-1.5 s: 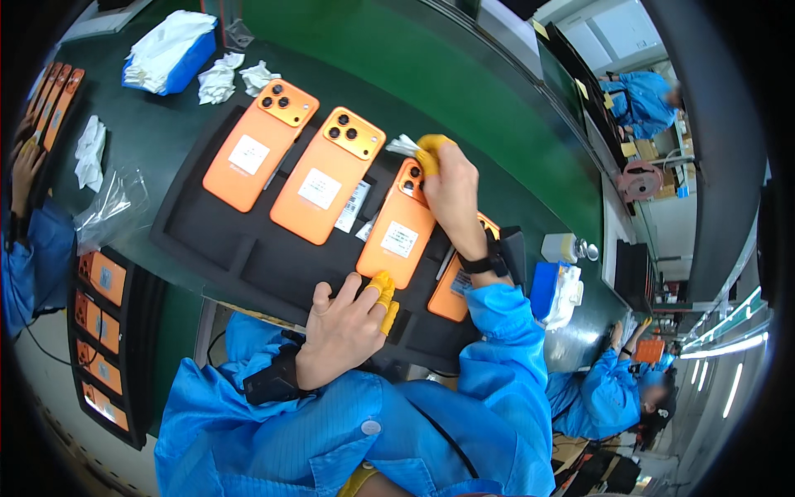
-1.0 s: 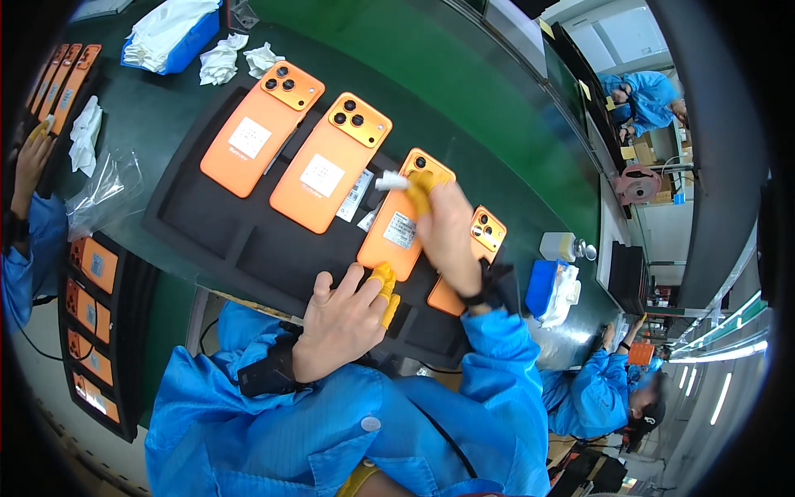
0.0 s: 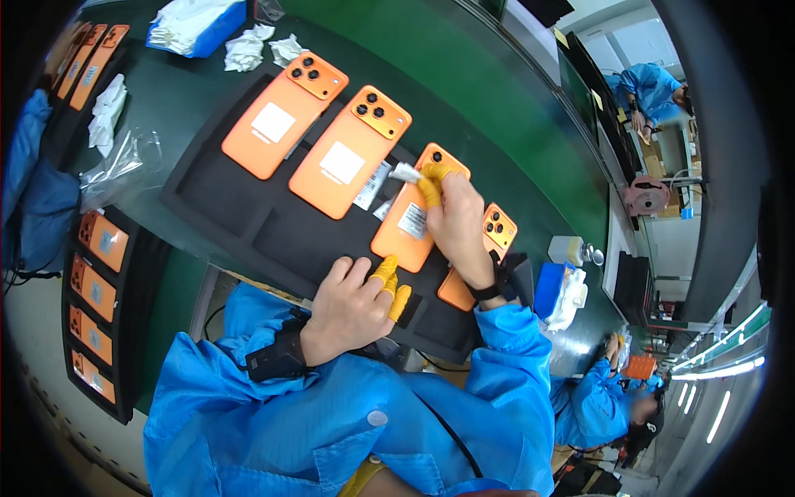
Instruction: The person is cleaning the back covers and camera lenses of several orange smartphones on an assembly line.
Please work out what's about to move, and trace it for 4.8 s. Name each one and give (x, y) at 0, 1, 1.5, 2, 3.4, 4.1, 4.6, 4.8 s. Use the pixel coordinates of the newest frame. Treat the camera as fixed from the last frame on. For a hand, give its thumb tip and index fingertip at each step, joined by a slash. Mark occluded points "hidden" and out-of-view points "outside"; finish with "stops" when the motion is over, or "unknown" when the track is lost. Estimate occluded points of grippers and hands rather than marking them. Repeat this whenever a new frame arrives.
small rolled white wipe: (406, 174) (429, 142) (344, 155) (349, 154) (384, 161) (372, 122) (347, 130) (366, 159)
left hand: (387, 303)/(374, 299) (333, 279)/(333, 264) (331, 291)/(327, 275) (331, 301)/(324, 290) (335, 302)/(327, 292) (335, 296)/(325, 290) stops
right hand: (428, 196)/(428, 181) (448, 165)/(449, 151) (380, 166)/(378, 152) (378, 169)/(375, 153) (406, 175)/(403, 154) (399, 139)/(401, 123) (381, 154)/(378, 139) (390, 175)/(386, 158)

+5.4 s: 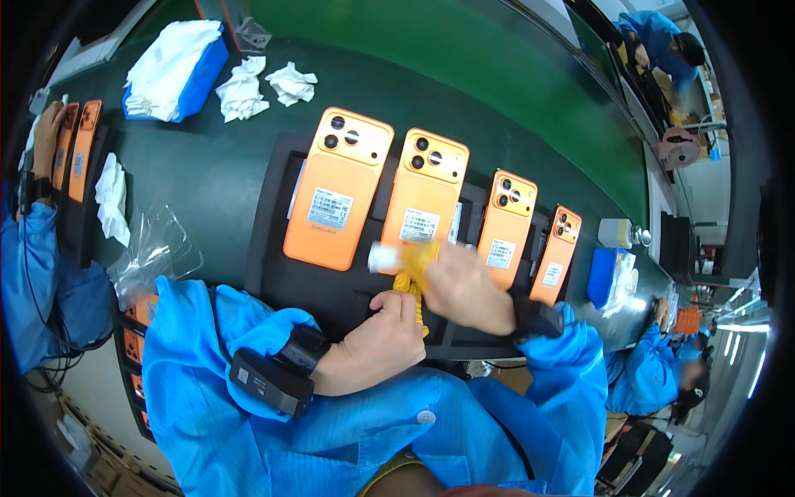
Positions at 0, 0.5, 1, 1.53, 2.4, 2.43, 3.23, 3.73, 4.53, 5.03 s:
small rolled white wipe: (385, 257) (358, 286) (330, 125) (305, 152) (330, 131) (331, 121) (304, 126) (304, 219) (267, 247) (371, 279)
left hand: (398, 329)/(384, 320) (377, 350)/(373, 336) (312, 284)/(311, 253) (315, 283)/(318, 260) (312, 280)/(313, 262) (311, 280)/(311, 262) (308, 282)/(310, 261) (311, 279)/(313, 258) (287, 273)/(280, 261) (248, 250)/(251, 231)
right hand: (422, 259)/(422, 249) (399, 283)/(389, 273) (377, 147)/(370, 127) (344, 154)/(340, 145) (368, 145)/(366, 133) (369, 132)/(367, 120) (346, 119)/(336, 107) (351, 231)/(345, 220) (309, 254)/(299, 246) (397, 269)/(397, 256)

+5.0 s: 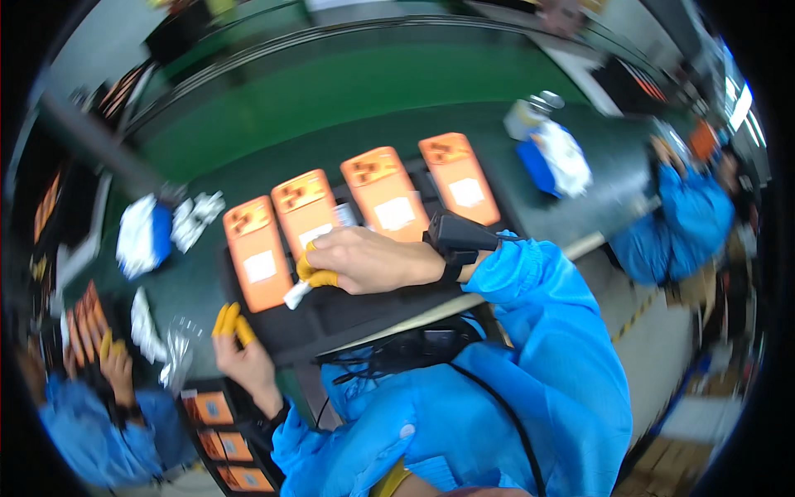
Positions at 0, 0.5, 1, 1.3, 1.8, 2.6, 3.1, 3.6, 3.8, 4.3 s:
small rolled white wipe: (298, 293) (527, 196) stops
white cleaning cloth: hidden hidden (555, 153) (533, 148) (399, 224) (506, 162) (548, 116) (538, 115) (468, 182) (455, 189)
left hand: (239, 323)/(234, 309) (235, 317)/(216, 300) (233, 320)/(213, 299) (240, 293)/(227, 267) (387, 221)/(389, 217) (441, 311)/(439, 277) (418, 344)/(425, 321) (463, 338)/(462, 303) (465, 346)/(456, 312) (461, 344)/(449, 320)
right hand: (323, 279)/(318, 270) (531, 191)/(532, 183) (566, 148)/(568, 141) (552, 149)/(547, 140) (416, 205)/(407, 203) (501, 140)/(492, 131) (553, 122)/(548, 111) (541, 128)/(536, 117) (475, 201)/(466, 183) (467, 219)/(451, 200)

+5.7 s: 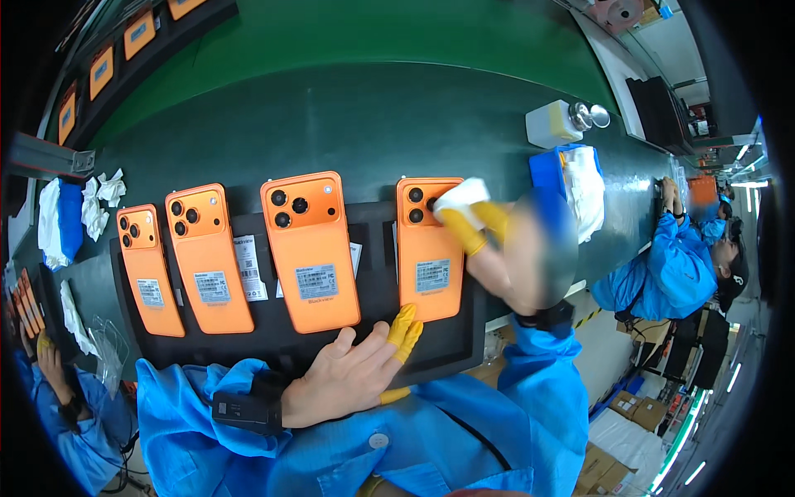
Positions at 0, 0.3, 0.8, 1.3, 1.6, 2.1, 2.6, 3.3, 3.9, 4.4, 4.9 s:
white cleaning cloth: (461, 198) (442, 207) (437, 209) (435, 203) (452, 195) (456, 196) (449, 195) (453, 199) (452, 197) (460, 194) (435, 208)
right hand: (470, 234)/(454, 215) (446, 248)/(431, 228) (444, 247)/(430, 231) (444, 241)/(432, 223) (450, 234)/(444, 219) (452, 232)/(447, 215) (452, 228)/(448, 213) (452, 234)/(445, 218) (452, 230)/(445, 215) (458, 229)/(450, 211) (442, 247)/(425, 227)

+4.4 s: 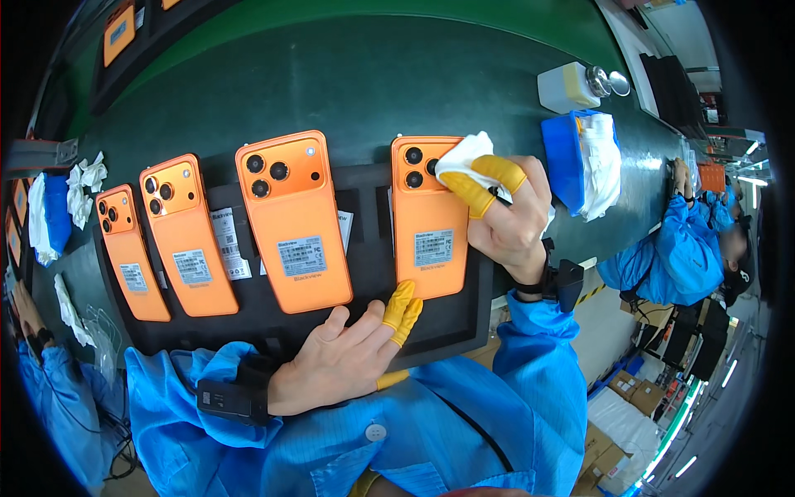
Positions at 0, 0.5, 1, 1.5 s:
white cleaning cloth: (465, 157) (436, 172) (472, 140) (459, 172)
right hand: (462, 195)/(453, 175) (444, 215)/(425, 193) (482, 178)/(464, 153) (467, 213)/(455, 191)

